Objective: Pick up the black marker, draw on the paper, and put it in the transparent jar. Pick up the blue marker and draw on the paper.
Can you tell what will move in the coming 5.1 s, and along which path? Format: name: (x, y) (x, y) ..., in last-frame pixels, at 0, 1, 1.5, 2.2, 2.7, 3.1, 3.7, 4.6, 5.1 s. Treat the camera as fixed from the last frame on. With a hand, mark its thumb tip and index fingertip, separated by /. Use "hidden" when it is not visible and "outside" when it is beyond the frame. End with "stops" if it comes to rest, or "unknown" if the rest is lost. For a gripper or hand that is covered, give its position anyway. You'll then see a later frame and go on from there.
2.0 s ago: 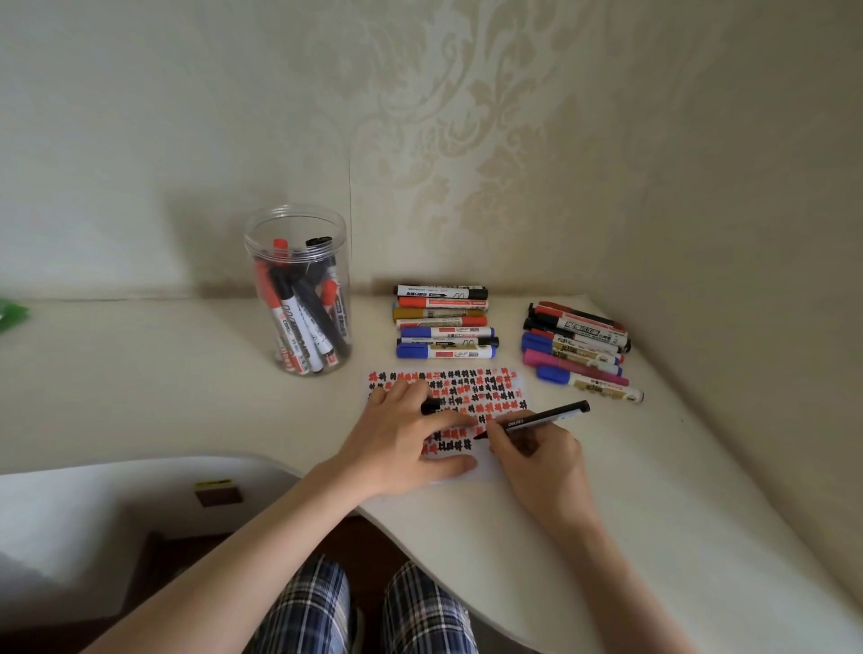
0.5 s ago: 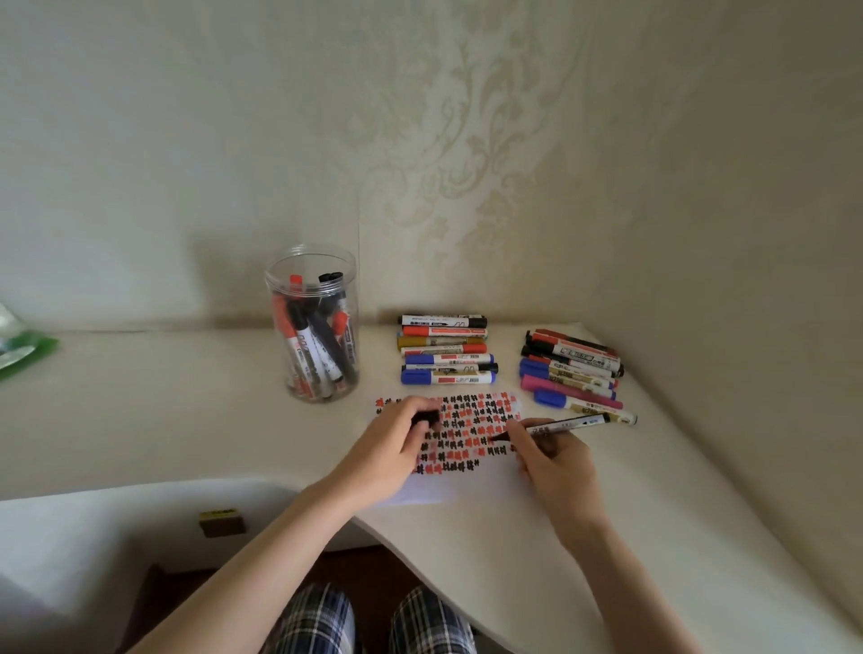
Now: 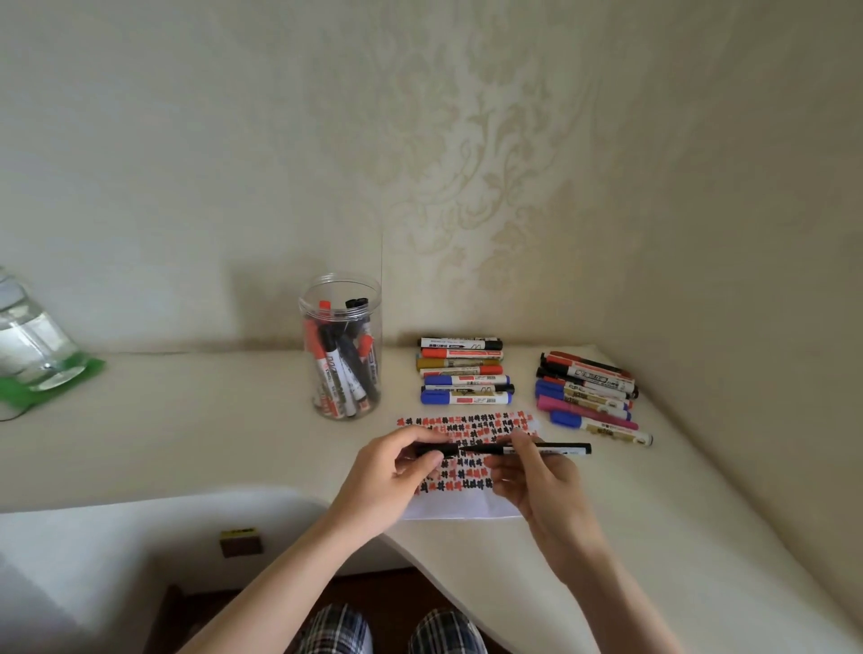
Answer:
slim black marker: (503, 449) (455, 430) (366, 362) (339, 269) (351, 301) (360, 324) stops
blue-capped white marker: (467, 398) (467, 398) (467, 398) (467, 398) (467, 398) (461, 393) (502, 421) (515, 430) (473, 437)
left hand: (435, 454)/(449, 439) (417, 434)/(410, 410) (361, 351)/(338, 318) (340, 261)/(331, 228) (377, 285)/(334, 329) (447, 354)/(453, 334) (478, 446)/(483, 428) (495, 455)/(499, 458) (464, 459)/(449, 438)
right hand: (515, 430)/(490, 450) (478, 424)/(474, 441) (392, 395)/(393, 391) (487, 395)/(488, 393) (484, 402)/(482, 375) (479, 411)/(484, 396) (478, 421)/(477, 455) (496, 432)/(500, 470) (495, 471)/(487, 463)

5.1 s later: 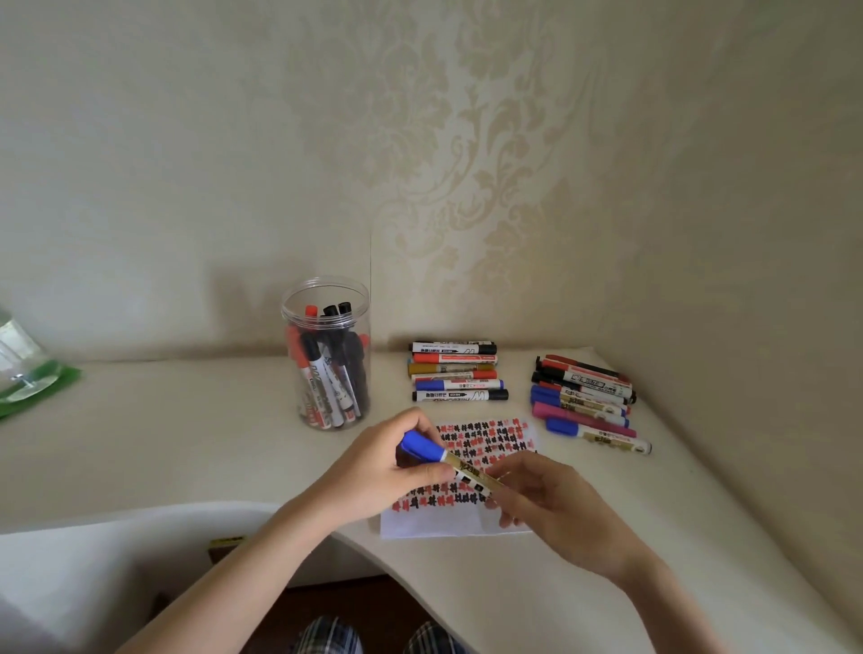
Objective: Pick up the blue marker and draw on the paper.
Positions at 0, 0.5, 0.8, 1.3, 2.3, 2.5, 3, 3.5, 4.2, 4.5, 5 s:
blue-capped white marker: (461, 467) (460, 451) (475, 469) (476, 486) (575, 442) (548, 448) (545, 458) (546, 459) (543, 458) (562, 455) (523, 452)
left hand: (456, 475)/(440, 452) (442, 401)/(456, 429) (457, 419)/(466, 440) (450, 419)/(420, 461) (471, 482)/(460, 469) (485, 501)/(472, 466) (485, 504)/(484, 468) (483, 504)/(482, 470) (482, 503)/(482, 469) (458, 487)/(465, 446) (448, 480)/(458, 457)
right hand: (488, 487)/(480, 479) (459, 453)/(449, 480) (472, 470)/(465, 504) (468, 487)/(467, 513) (556, 430)/(550, 429) (518, 443)/(513, 454) (513, 465)/(519, 487) (510, 465)/(518, 487) (510, 464)/(519, 490) (523, 452)/(526, 481) (501, 440)/(490, 475)

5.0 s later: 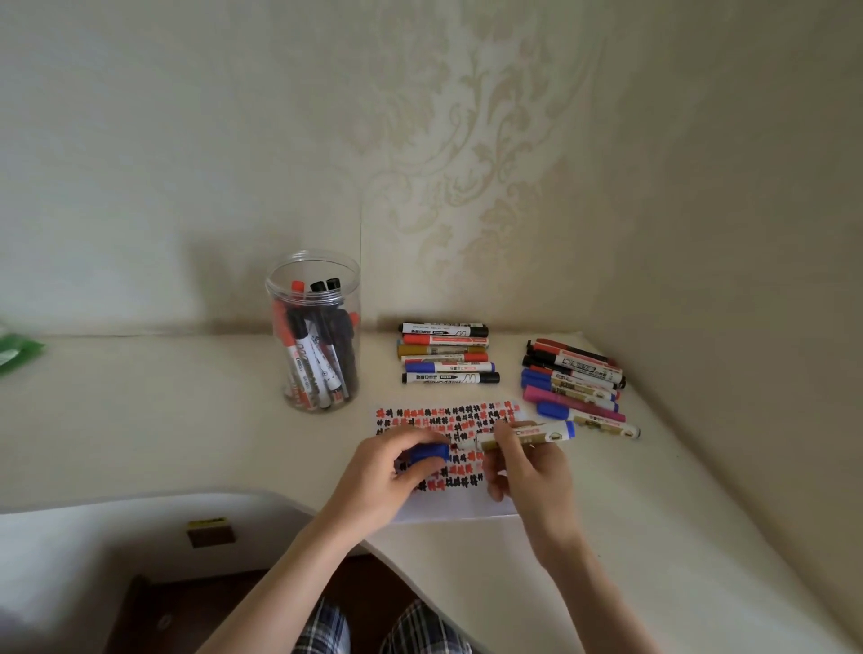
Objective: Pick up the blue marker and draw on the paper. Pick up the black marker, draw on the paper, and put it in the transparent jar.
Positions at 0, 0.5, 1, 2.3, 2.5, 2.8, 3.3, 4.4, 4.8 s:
blue-capped white marker: (523, 436) (470, 433) (444, 422) (593, 426) (597, 431) stops
black-capped whiteboard marker: (450, 378) (450, 378) (450, 378) (457, 376) (455, 379) (483, 376) (510, 411) (503, 426) (477, 447)
left hand: (439, 463)/(450, 440) (435, 453)/(444, 427) (420, 448)/(421, 424) (425, 377)/(430, 355) (429, 380)/(427, 368) (457, 406)/(448, 402) (477, 416)/(469, 438) (463, 435)/(465, 435) (452, 408)/(468, 408)
right hand: (495, 423)/(483, 458) (462, 421)/(456, 457) (434, 413)/(433, 436) (554, 430)/(554, 406) (507, 430)/(506, 406) (484, 421)/(491, 377) (509, 404)/(512, 419) (507, 421)/(490, 432) (474, 435)/(478, 476)

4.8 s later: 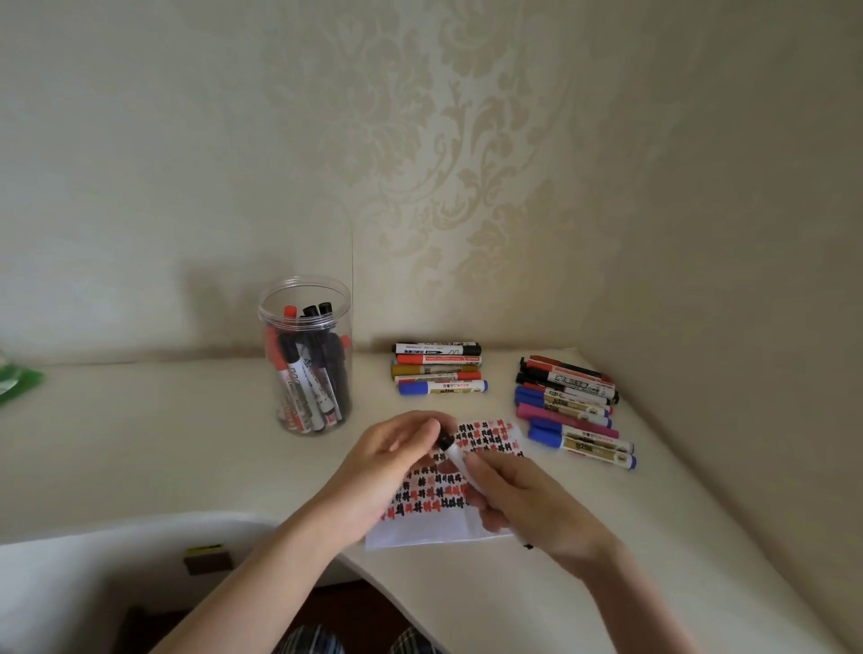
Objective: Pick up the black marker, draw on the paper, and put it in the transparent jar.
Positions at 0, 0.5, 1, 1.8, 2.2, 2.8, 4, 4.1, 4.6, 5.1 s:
black-capped whiteboard marker: (467, 468) (508, 484) (556, 438) (549, 458) (544, 459) (541, 460) (566, 457) (571, 454) (516, 462) (495, 460)
left hand: (441, 430)/(457, 429) (433, 410)/(446, 419) (457, 455)/(459, 447) (466, 502)/(472, 441) (466, 500)/(476, 477) (465, 500)/(474, 479) (461, 489)/(459, 476) (451, 456)/(449, 445) (420, 451)/(416, 449) (432, 455)/(424, 451)
right hand: (462, 456)/(467, 498) (499, 477)/(490, 475) (520, 450)/(507, 458) (497, 469)/(508, 487) (499, 470)/(510, 491) (500, 471)/(513, 500) (518, 454)/(517, 469) (522, 446)/(514, 455) (493, 443)/(477, 463) (472, 449)/(456, 465)

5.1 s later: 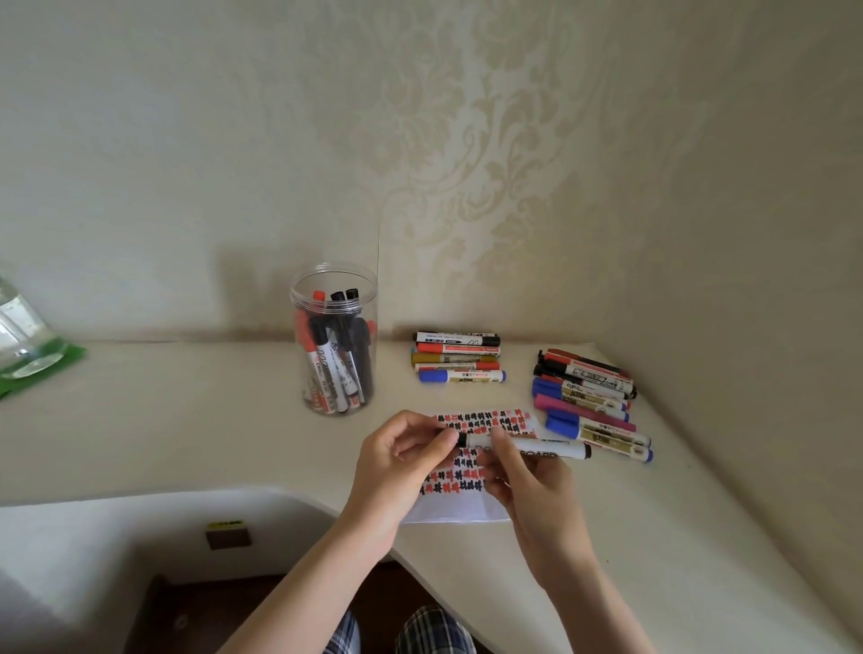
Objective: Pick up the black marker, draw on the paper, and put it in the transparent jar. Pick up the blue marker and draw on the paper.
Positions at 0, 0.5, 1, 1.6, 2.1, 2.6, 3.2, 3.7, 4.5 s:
black-capped whiteboard marker: (515, 445) (491, 429) (407, 412) (310, 258) (330, 302) (348, 339) stops
blue-capped white marker: (461, 376) (461, 376) (461, 376) (461, 376) (461, 376) (458, 377) (508, 385) (504, 440) (590, 443)
left hand: (455, 437)/(447, 434) (429, 431)/(425, 427) (393, 395)/(372, 371) (289, 223)/(269, 195) (360, 295)/(355, 296) (456, 457)/(453, 439) (436, 428)/(439, 425) (482, 451)/(480, 443) (492, 484)/(485, 426)
right hand: (495, 432)/(478, 447) (470, 417)/(461, 443) (416, 451)/(423, 437) (447, 405)/(444, 404) (476, 403)/(472, 397) (475, 389)/(469, 356) (514, 390)/(518, 393) (510, 421)/(499, 447) (570, 435)/(558, 439)

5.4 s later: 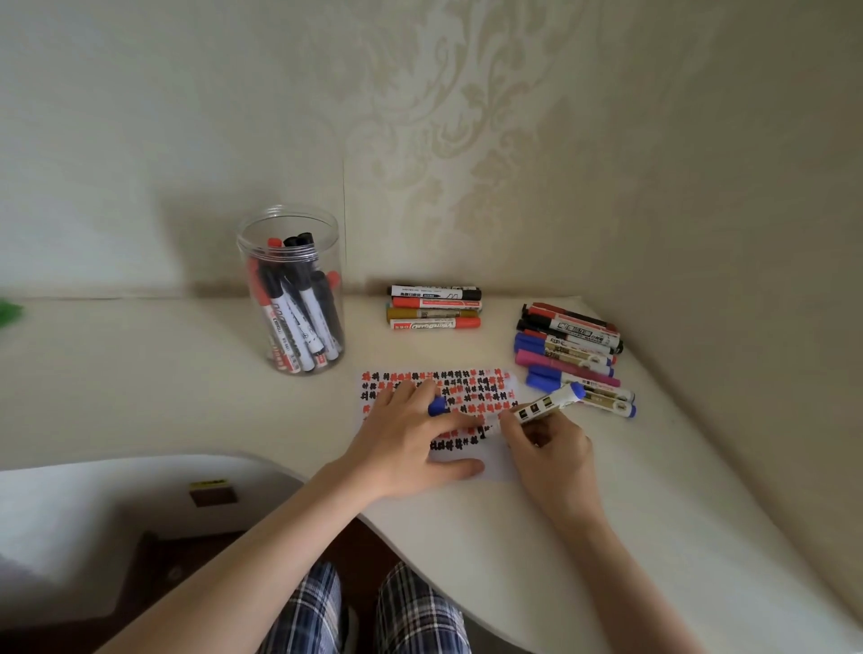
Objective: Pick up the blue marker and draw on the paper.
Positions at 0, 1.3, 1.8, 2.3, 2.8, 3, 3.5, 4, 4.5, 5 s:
blue-capped white marker: (539, 407) (556, 402) (500, 381) (453, 378) (473, 386) (460, 400) (577, 409) (592, 413) stops
red-capped white marker: (434, 324) (434, 324) (434, 324) (434, 324) (434, 324) (434, 324) (434, 324) (439, 322) (441, 343) (463, 367)
left hand: (481, 458)/(477, 415) (447, 406)/(447, 371) (427, 400)/(436, 379) (417, 390)/(423, 381) (432, 398)/(439, 378) (427, 403)/(435, 380) (425, 393)/(436, 375) (416, 333)/(415, 304) (423, 338)/(416, 325) (462, 374)/(453, 364)
right hand: (505, 411)/(512, 434) (521, 398)/(521, 421) (492, 364)/(481, 391) (452, 366)/(451, 390) (492, 360)/(472, 385) (476, 400)/(472, 406) (572, 411)/(576, 393) (479, 393)/(473, 377) (480, 394)/(474, 380) (476, 374)/(481, 346)

